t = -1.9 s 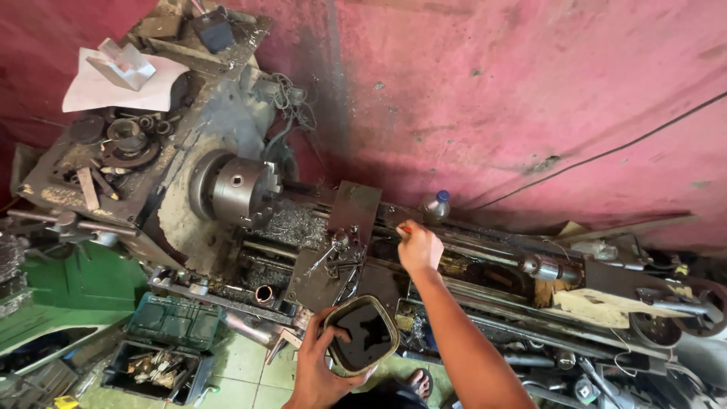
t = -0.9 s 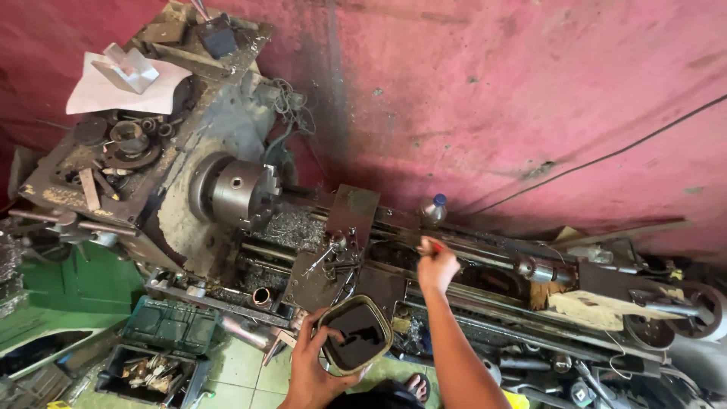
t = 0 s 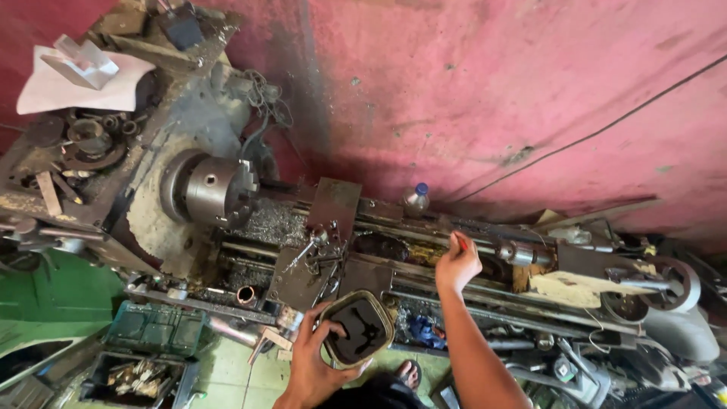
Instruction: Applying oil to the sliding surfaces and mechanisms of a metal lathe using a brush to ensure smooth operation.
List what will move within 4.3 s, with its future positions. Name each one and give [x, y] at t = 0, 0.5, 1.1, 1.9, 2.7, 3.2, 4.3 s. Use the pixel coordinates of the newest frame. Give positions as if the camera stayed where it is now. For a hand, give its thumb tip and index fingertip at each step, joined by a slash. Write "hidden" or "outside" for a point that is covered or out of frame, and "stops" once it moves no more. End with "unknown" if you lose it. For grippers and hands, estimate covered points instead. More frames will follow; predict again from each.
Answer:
square plastic oil container: [357, 329] [356, 328] [366, 326] [359, 325] [360, 327] [365, 332] [381, 290]
small red-handled paintbrush: [460, 242] [469, 237] [442, 235] [485, 246] [501, 273] [480, 253] [458, 219]
left hand: [362, 364]/[343, 337] [360, 360]/[340, 336] [370, 360]/[352, 331] [362, 359]/[345, 333] [364, 363]/[348, 333] [368, 366]/[353, 339] [393, 323]/[373, 291]
right hand: [458, 235]/[454, 235] [468, 232]/[466, 230] [447, 225]/[445, 231] [489, 245]/[486, 247] [500, 266]/[502, 264] [478, 264]/[474, 252] [460, 214]/[455, 216]

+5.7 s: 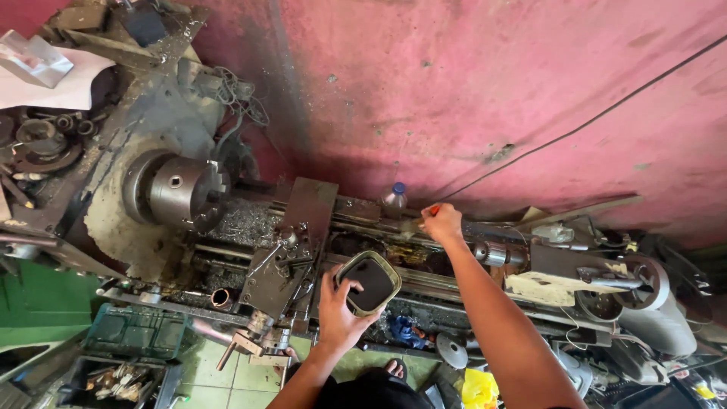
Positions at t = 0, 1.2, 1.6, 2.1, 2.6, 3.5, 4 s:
square plastic oil container: [368, 283] [367, 287] [366, 291] [363, 293] stops
small red-handled paintbrush: [423, 218] [445, 216] [437, 222] [436, 223] [448, 228] [449, 231] [431, 228]
left hand: [383, 310]/[360, 285] [380, 315]/[357, 289] [379, 320]/[356, 294] [377, 318]/[354, 294] [377, 322]/[355, 297] [372, 322]/[351, 297] [371, 324]/[351, 308]
right hand: [424, 212]/[424, 215] [447, 217]/[444, 220] [436, 218]/[442, 217] [434, 221]/[440, 220] [456, 228]/[457, 229] [454, 228]/[465, 225] [446, 226]/[436, 230]

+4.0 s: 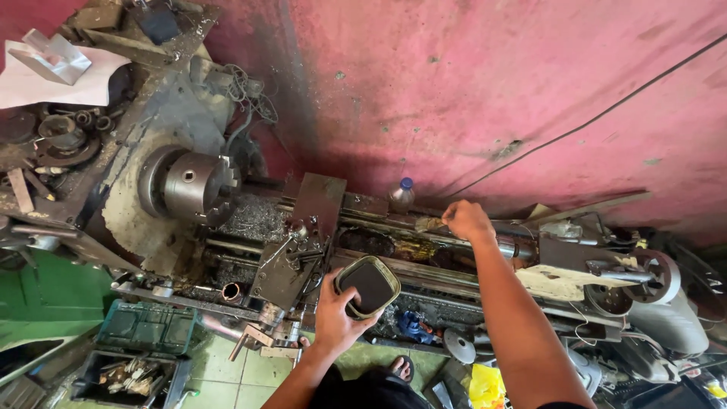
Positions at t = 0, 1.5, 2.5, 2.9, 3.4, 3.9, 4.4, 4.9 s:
small red-handled paintbrush: [438, 222] [425, 207] [420, 215] [448, 225] [455, 224] [453, 223] [450, 218] [455, 227]
right hand: [454, 219]/[443, 223] [443, 215]/[429, 206] [430, 218]/[421, 215] [460, 225]/[455, 223] [464, 226]/[463, 226] [462, 222]/[456, 219] [462, 220]/[454, 216] [458, 225]/[467, 219]

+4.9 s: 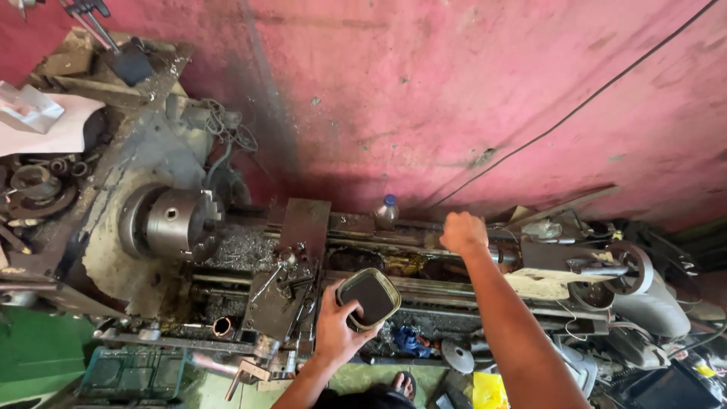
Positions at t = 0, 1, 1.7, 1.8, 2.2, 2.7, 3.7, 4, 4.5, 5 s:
small red-handled paintbrush: [442, 239] [432, 231] [440, 228] [431, 226] [448, 231] [432, 226] [447, 235] [444, 236] [441, 236] [437, 235]
right hand: [444, 237]/[452, 230] [449, 235]/[435, 229] [446, 239]/[448, 236] [445, 236]/[437, 225] [452, 234]/[453, 234] [446, 229]/[437, 226] [453, 232]/[459, 231] [444, 232]/[456, 232] [452, 232]/[456, 230] [442, 234]/[445, 233]

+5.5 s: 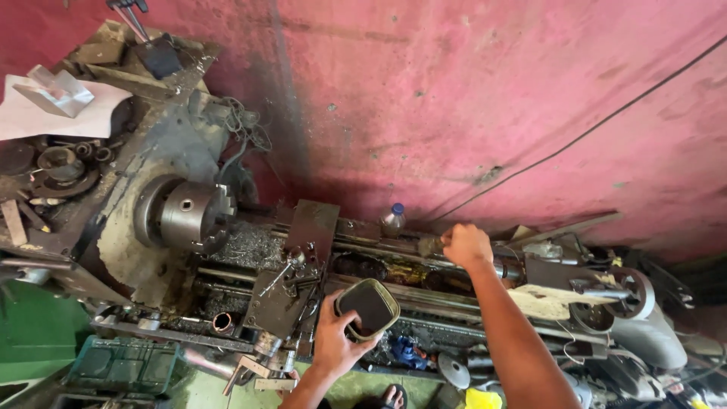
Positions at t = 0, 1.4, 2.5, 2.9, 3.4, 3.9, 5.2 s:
small red-handled paintbrush: [441, 242] [408, 248] [420, 250] [397, 240] [429, 245] [426, 250] hidden
left hand: [380, 342]/[362, 319] [382, 344]/[363, 328] [374, 348]/[356, 333] [374, 348]/[356, 331] [373, 345]/[356, 327] [375, 349]/[357, 329] [379, 348]/[363, 333]
right hand: [449, 244]/[443, 242] [414, 252]/[414, 250] [425, 248]/[433, 243] [407, 244]/[404, 249] [438, 241]/[439, 239] [438, 246]/[434, 244] [431, 247]/[427, 247]

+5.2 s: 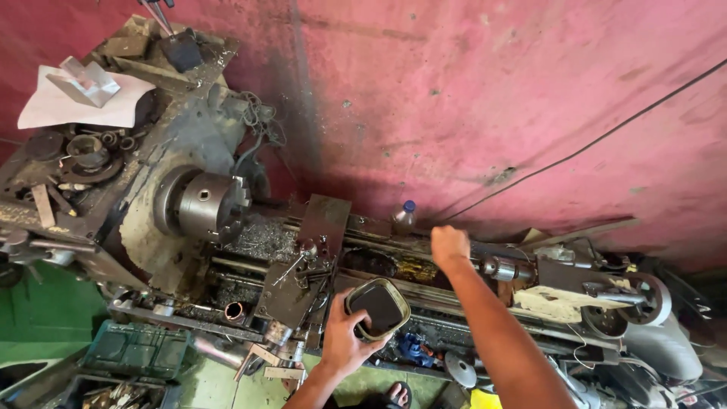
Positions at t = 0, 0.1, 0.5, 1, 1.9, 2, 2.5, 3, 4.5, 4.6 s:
small red-handled paintbrush: hidden hidden [442, 242] [459, 236] [432, 233] [436, 238] [443, 241] hidden [430, 248] [438, 253]
left hand: [387, 341]/[371, 326] [388, 341]/[371, 326] [386, 342]/[369, 319] [390, 341]/[373, 322] [391, 332]/[373, 314] [391, 330]/[375, 310] [389, 338]/[373, 320] [387, 339]/[372, 320] [389, 343]/[374, 324] [390, 344]/[373, 326]
right hand: [442, 244]/[438, 244] [455, 237]/[450, 241] [448, 237]/[449, 241] [462, 235]/[471, 236] [440, 243]/[433, 235] [442, 237]/[435, 241] [443, 238]/[453, 242] [461, 244]/[460, 243] [436, 241]/[436, 245] [448, 247]/[451, 249]

